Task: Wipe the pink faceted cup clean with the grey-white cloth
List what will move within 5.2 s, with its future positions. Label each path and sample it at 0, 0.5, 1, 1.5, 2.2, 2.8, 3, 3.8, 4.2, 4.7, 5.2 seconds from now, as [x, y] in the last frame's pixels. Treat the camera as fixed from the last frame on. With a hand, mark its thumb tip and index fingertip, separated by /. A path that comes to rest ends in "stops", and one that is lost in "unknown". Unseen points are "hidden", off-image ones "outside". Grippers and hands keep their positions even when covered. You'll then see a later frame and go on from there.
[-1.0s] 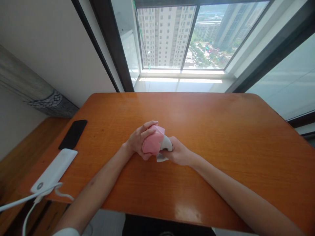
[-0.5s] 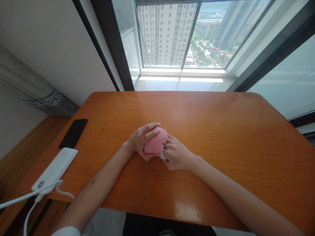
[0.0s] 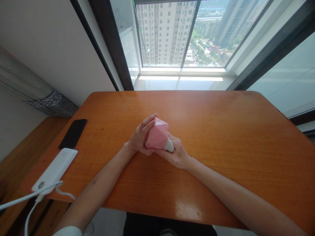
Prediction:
pink faceted cup: [157, 134] [160, 140] [160, 141] [159, 141] [158, 141] [158, 143] [158, 143] [157, 145] [157, 145] [158, 142] [160, 140]
grey-white cloth: [169, 146] [174, 150] [175, 149] [173, 150] [170, 152] [168, 154] [167, 153] [164, 159] [162, 159] [166, 156] [170, 152]
left hand: [154, 155]/[152, 123] [160, 160]/[164, 135] [159, 164]/[164, 134] [157, 160]/[161, 129] [157, 160]/[162, 130] [153, 162]/[162, 131] [152, 162]/[161, 131] [150, 167]/[161, 132] [151, 164]/[161, 131] [153, 161]/[160, 129] [156, 164]/[160, 129]
right hand: [154, 150]/[161, 153] [169, 131]/[161, 133] [170, 127]/[162, 137] [172, 143]/[164, 138] [164, 148]/[164, 145] [166, 154]/[168, 156] [166, 155]/[168, 157] [163, 153]/[162, 158] [161, 152]/[159, 157] [152, 155]/[152, 152] [168, 153]/[167, 150]

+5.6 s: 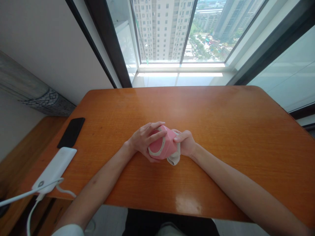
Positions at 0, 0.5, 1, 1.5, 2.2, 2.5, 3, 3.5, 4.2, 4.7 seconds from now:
pink faceted cup: [162, 142] [158, 142] [158, 140] [157, 140] [158, 141] [157, 140] [160, 131] [161, 138] [157, 137] [156, 138]
grey-white cloth: [175, 152] [171, 154] [168, 154] [166, 151] [164, 156] [164, 156] [171, 143] [174, 149] [168, 144] [163, 152]
left hand: [160, 164]/[165, 132] [154, 161]/[159, 126] [154, 161]/[161, 124] [152, 162]/[160, 124] [151, 164]/[160, 124] [151, 163]/[159, 123] [157, 153]/[156, 116] [160, 158]/[164, 127] [156, 157]/[159, 122] [153, 156]/[159, 122]
right hand: [173, 141]/[170, 141] [169, 153]/[156, 144] [162, 154]/[160, 147] [162, 154]/[163, 156] [160, 150]/[159, 153] [159, 153]/[157, 154] [155, 148]/[166, 150] [169, 132]/[164, 135] [161, 150]/[160, 144] [161, 146]/[162, 152]

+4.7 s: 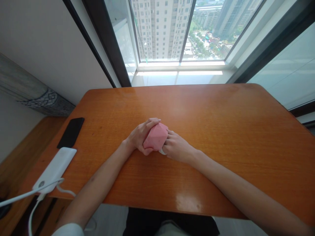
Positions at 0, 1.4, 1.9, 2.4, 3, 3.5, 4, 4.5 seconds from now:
pink faceted cup: [156, 137] [154, 135] [153, 135] [155, 131] [154, 135] [154, 135] [158, 130] [155, 136]
grey-white cloth: [162, 151] [168, 142] [161, 149] [165, 140] [169, 144] [163, 146] [169, 138] [170, 143]
left hand: [153, 156]/[159, 121] [151, 154]/[156, 124] [151, 152]/[158, 123] [151, 153]/[153, 115] [157, 156]/[156, 125] [154, 152]/[158, 123] [153, 153]/[153, 119] [155, 154]/[159, 124]
right hand: [161, 145]/[162, 151] [159, 152]/[156, 142] [163, 147]/[159, 153] [152, 146]/[160, 148] [161, 129]/[160, 135] [150, 160]/[158, 151] [155, 144]/[164, 145] [157, 137]/[160, 138]

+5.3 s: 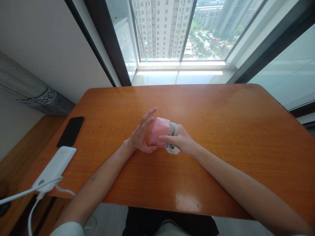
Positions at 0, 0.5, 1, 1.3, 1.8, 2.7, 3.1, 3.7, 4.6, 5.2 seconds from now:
grey-white cloth: [173, 138] [168, 139] [172, 137] [174, 144] [163, 147] [163, 146] [175, 139] [165, 144] [168, 138] [164, 146]
left hand: [156, 155]/[154, 120] [153, 151]/[159, 123] [154, 151]/[155, 116] [156, 162]/[160, 131] [153, 155]/[160, 123] [156, 147]/[163, 124] [159, 154]/[159, 121] [153, 146]/[161, 118] [152, 143]/[159, 113] [155, 151]/[162, 123]
right hand: [156, 140]/[160, 137] [152, 149]/[162, 145] [154, 142]/[162, 140] [161, 130]/[154, 127] [152, 151]/[158, 151] [151, 152]/[160, 150] [163, 125]/[161, 128] [154, 147]/[162, 150] [153, 143]/[164, 147] [150, 155]/[161, 151]

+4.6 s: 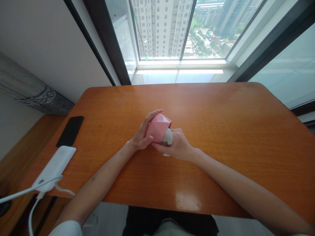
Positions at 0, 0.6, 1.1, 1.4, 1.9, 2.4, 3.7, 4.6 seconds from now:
pink faceted cup: [158, 128] [156, 135] [158, 132] [156, 134] [158, 131] [157, 129] [152, 129] [154, 128]
grey-white cloth: [167, 138] [164, 145] [172, 142] [162, 145] [171, 140] [167, 136] [163, 135] [162, 135]
left hand: [152, 143]/[158, 112] [155, 150]/[162, 122] [161, 153]/[160, 123] [156, 149]/[163, 123] [162, 150]/[160, 121] [150, 139]/[158, 111] [150, 136]/[155, 116] [145, 130]/[156, 112]
right hand: [153, 143]/[163, 146] [150, 154]/[161, 151] [163, 123]/[159, 127] [151, 151]/[160, 151] [162, 124]/[162, 130] [152, 143]/[164, 146] [165, 142]/[161, 145] [151, 140]/[161, 145]

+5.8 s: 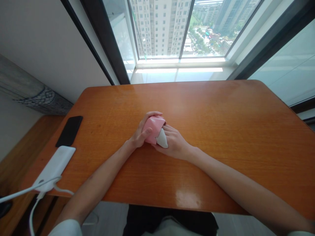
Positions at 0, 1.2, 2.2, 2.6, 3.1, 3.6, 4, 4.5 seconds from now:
pink faceted cup: [154, 129] [166, 131] [165, 131] [164, 130] [167, 130] [165, 131] [168, 130] [165, 131]
grey-white cloth: [162, 138] [181, 134] [180, 132] [178, 132] [181, 131] [179, 133] [182, 132] [178, 133]
left hand: [150, 132]/[160, 116] [164, 151]/[165, 119] [166, 149]/[160, 115] [167, 145]/[160, 116] [164, 147]/[164, 122] [168, 150]/[165, 116] [167, 149]/[167, 122] [167, 146]/[163, 114]
right hand: [153, 141]/[156, 144] [172, 119]/[168, 119] [175, 129]/[170, 125] [174, 130]/[169, 127] [175, 125]/[171, 123] [172, 131]/[170, 128] [174, 127]/[170, 122] [172, 131]/[169, 129]

